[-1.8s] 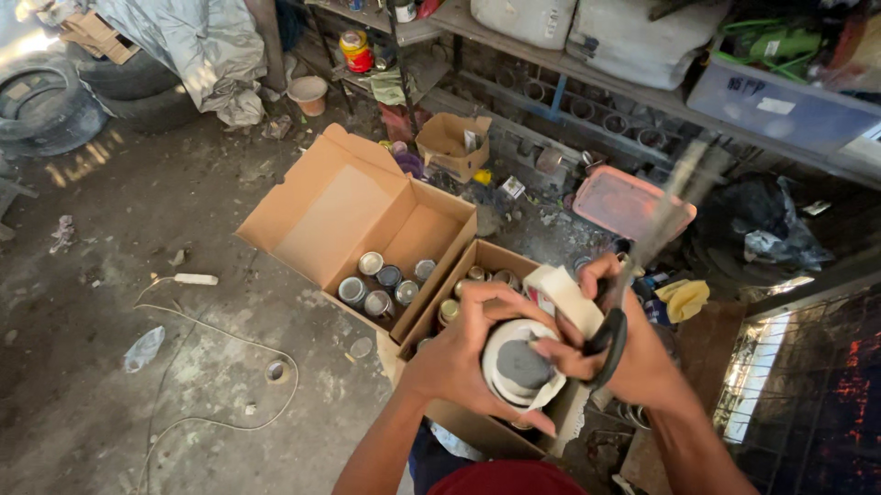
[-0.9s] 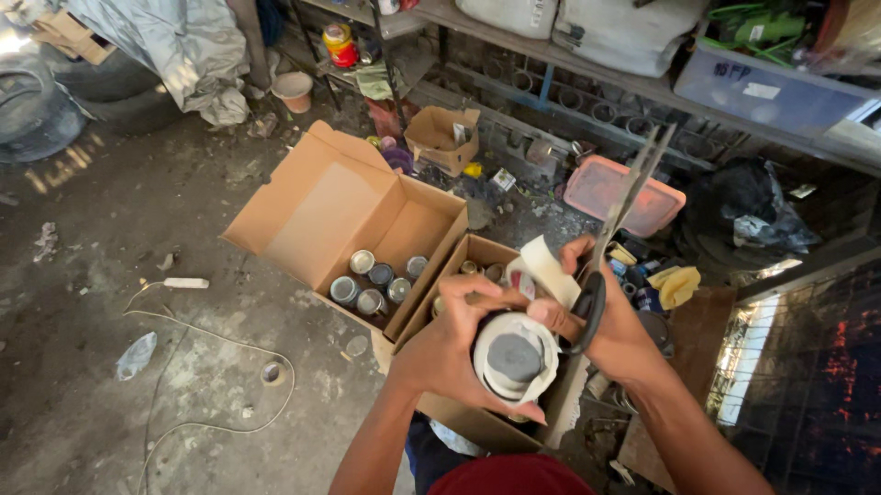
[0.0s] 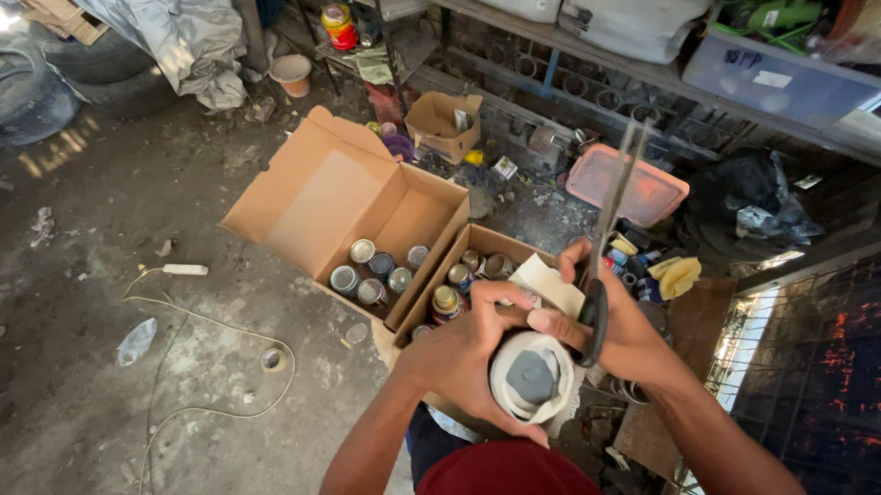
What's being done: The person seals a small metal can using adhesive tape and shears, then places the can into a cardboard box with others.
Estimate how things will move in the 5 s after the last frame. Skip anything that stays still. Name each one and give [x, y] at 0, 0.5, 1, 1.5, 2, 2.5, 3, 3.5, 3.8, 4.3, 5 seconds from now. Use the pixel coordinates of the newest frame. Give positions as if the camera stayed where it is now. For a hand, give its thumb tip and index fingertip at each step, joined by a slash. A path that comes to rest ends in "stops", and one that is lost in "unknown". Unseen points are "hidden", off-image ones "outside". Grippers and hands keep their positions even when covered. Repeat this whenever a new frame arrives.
small silver can with grey lid: [531, 375] [532, 391] [528, 396] [514, 344] [504, 289] [506, 297] [499, 267] [468, 261] [456, 261] [468, 281] [441, 294]
roll of masking tape: [546, 287] [550, 305] [546, 307] [548, 270] [546, 227] [545, 235] [549, 221] [515, 202] [506, 209] [515, 225] [470, 223]
large black-handled shears: [603, 252] [608, 262] [617, 277] [619, 241] [601, 208] [591, 216] [626, 201] [571, 173] [577, 190] [595, 212] [538, 207]
left hand: [533, 440]/[516, 298] [541, 456]/[521, 318] [518, 455]/[536, 361] [522, 401]/[508, 304] [506, 333]/[502, 248] [487, 334]/[521, 259] [465, 274]/[524, 245] [436, 257]/[500, 248] [424, 234]/[489, 253] [457, 223]/[516, 231] [452, 235]/[483, 249]
right hand: [540, 319]/[569, 281] [541, 365]/[570, 302] [531, 367]/[570, 308] [534, 301]/[577, 263] [538, 243]/[561, 231] [547, 254]/[558, 239] [529, 260]/[577, 230] [493, 240]/[532, 203] [477, 243]/[525, 217] [488, 251]/[538, 229] [442, 269]/[488, 235]

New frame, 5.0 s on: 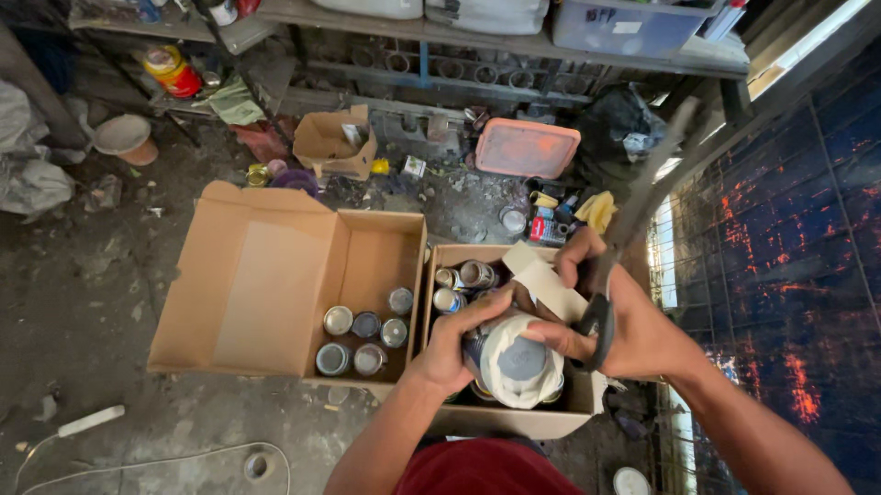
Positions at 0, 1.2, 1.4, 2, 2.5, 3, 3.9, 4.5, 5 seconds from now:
small silver can with grey lid: [516, 357] [508, 354] [511, 356] [523, 341] [527, 341] [569, 307] [536, 333] [517, 334] [517, 334]
roll of masking tape: [544, 283] [523, 283] [527, 285] [542, 263] [548, 258] [610, 249] [670, 370] [614, 337] [555, 295]
large black-handled shears: [619, 247] [577, 245] [579, 244] [589, 252] [577, 299] [642, 275] [713, 358] [658, 339] [625, 300]
left hand: [502, 292]/[534, 292] [500, 299]/[522, 305] [504, 304]/[526, 317] [513, 299]/[540, 313] [512, 284]/[551, 308] [531, 335]/[563, 307] [531, 357]/[517, 321] [421, 316]/[424, 278] [405, 313]/[388, 284]
right hand: [537, 344]/[570, 290] [520, 326]/[540, 278] [523, 329]/[541, 285] [531, 323]/[552, 273] [529, 328]/[557, 273] [587, 274]/[627, 256] [667, 361]/[689, 364] [610, 365]/[631, 337] [561, 321]/[573, 293]

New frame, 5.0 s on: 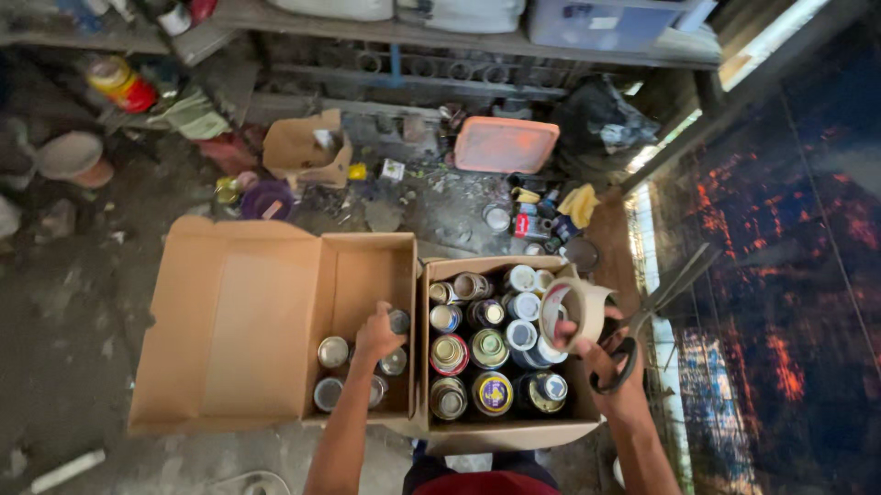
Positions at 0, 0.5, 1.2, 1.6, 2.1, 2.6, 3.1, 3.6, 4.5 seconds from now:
small can with yellow label: [398, 322] [423, 303] [526, 376] [529, 360] [554, 363] [570, 370] [557, 365] [526, 347] [541, 407]
roll of masking tape: [571, 315] [617, 301] [615, 328] [630, 325] [632, 318] [622, 303] [625, 312] [627, 357] [619, 365]
large black-handled shears: [643, 316] [688, 329] [620, 353] [601, 343] [611, 328] [610, 278] [621, 271] [643, 315] [647, 360]
left hand: [408, 332]/[387, 304] [407, 289]/[389, 260] [544, 357]/[501, 272] [561, 350]/[506, 266] [578, 351]/[523, 264] [577, 358]/[544, 277] [554, 358]/[543, 288] [541, 360]/[517, 291] [546, 421]/[535, 328]
right hand: [582, 343]/[588, 310] [602, 349]/[629, 315] [591, 403]/[629, 350] [653, 419]/[641, 341] [656, 405]/[651, 334] [620, 347]/[661, 314] [637, 342]/[665, 303] [657, 393]/[686, 343] [651, 426]/[677, 373]

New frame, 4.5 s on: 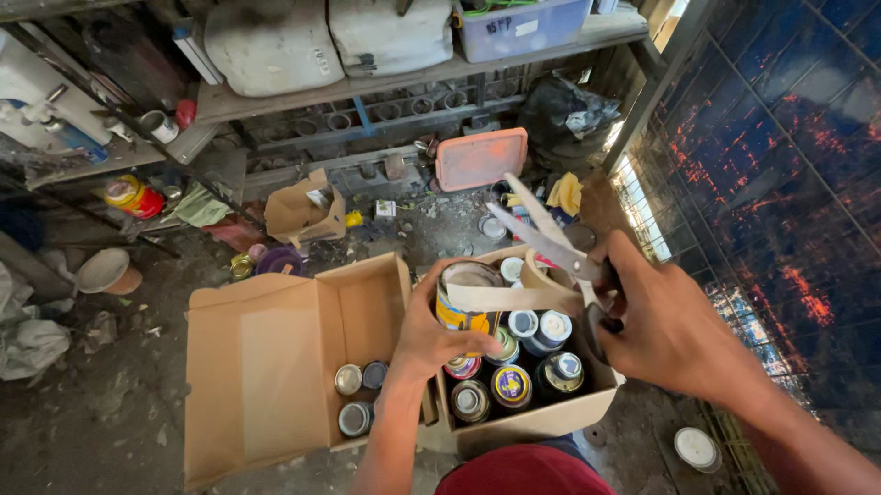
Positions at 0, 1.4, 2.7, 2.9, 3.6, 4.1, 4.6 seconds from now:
small can with yellow label: [468, 301] [464, 307] [465, 297] [484, 316] [467, 277] [490, 286] [495, 277]
roll of masking tape: [553, 275] [572, 281] [578, 277] [571, 274] [587, 268] [581, 267] [592, 261]
large black-handled shears: [574, 264] [577, 288] [589, 261] [554, 261] [586, 265] [578, 259] [580, 254]
left hand: [499, 332]/[482, 266] [483, 333]/[475, 283] [492, 321]/[484, 281] [500, 346]/[499, 292] [478, 298]/[471, 258] [519, 314]/[498, 262] [502, 301]/[503, 253]
right hand: [591, 317]/[601, 268] [577, 326]/[599, 279] [604, 324]/[577, 268] [570, 304]/[582, 265] [623, 317]/[608, 260] [606, 309]/[606, 260] [604, 295]/[610, 244]

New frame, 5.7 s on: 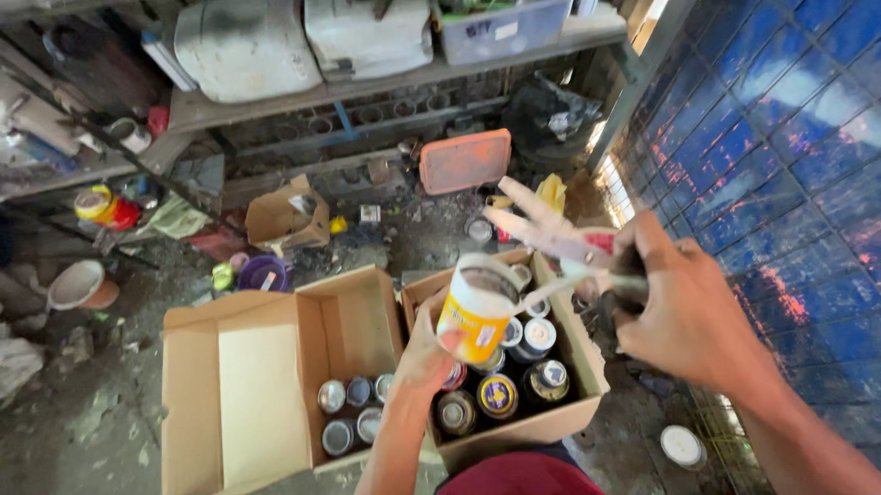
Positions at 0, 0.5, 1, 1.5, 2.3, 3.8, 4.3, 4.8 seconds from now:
small can with yellow label: [476, 311] [469, 301] [486, 303] [484, 310] [482, 295] [479, 270] [490, 263] [503, 229]
roll of masking tape: [595, 257] [594, 284] [591, 279] [579, 281] [576, 267] [562, 284] [520, 340] [511, 309]
large black-handled shears: [580, 250] [580, 285] [575, 269] [564, 278] [561, 271] [588, 268] [632, 301] [611, 261]
left hand: [452, 330]/[484, 279] [466, 338]/[481, 288] [495, 337]/[493, 292] [508, 329]/[498, 288] [499, 317]/[491, 273] [520, 299]/[498, 253] [525, 305]/[491, 248] [538, 276]/[504, 196]
right hand: [610, 305]/[624, 257] [618, 333]/[618, 272] [605, 319]/[613, 266] [596, 321]/[601, 267] [593, 314]/[594, 255] [575, 311]/[602, 270] [610, 341]/[588, 251] [644, 324]/[626, 225]

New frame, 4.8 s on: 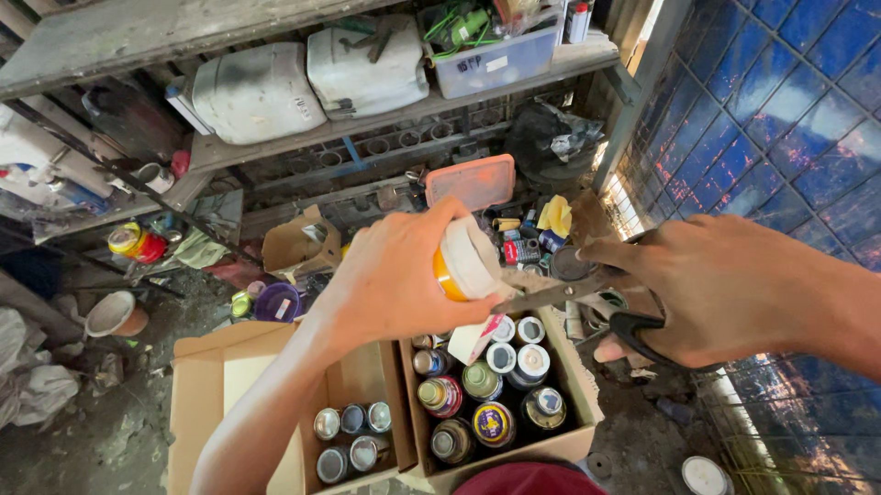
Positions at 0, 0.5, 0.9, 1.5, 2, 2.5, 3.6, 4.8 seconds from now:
small can with yellow label: [464, 261] [480, 247] [475, 231] [496, 239] [431, 247] [478, 280] [476, 281] [485, 299]
roll of masking tape: [472, 338] [512, 324] [508, 315] [539, 265] [579, 279] [555, 258] [526, 259] [528, 267]
large black-handled shears: [578, 289] [574, 276] [601, 272] [626, 266] [662, 253] [655, 273] [584, 214] [589, 238]
left hand: [497, 306]/[466, 229] [503, 289]/[474, 221] [504, 272]/[474, 196] [530, 282]/[497, 208] [486, 297]/[449, 209] [520, 317]/[473, 234] [514, 324]/[467, 226] [526, 334]/[462, 242]
right hand: [607, 353]/[596, 252] [619, 311]/[568, 253] [643, 339]/[616, 246] [531, 281]/[577, 279] [612, 265]/[619, 265] [519, 293]/[591, 264] [513, 281]/[547, 241] [518, 289]/[555, 260]

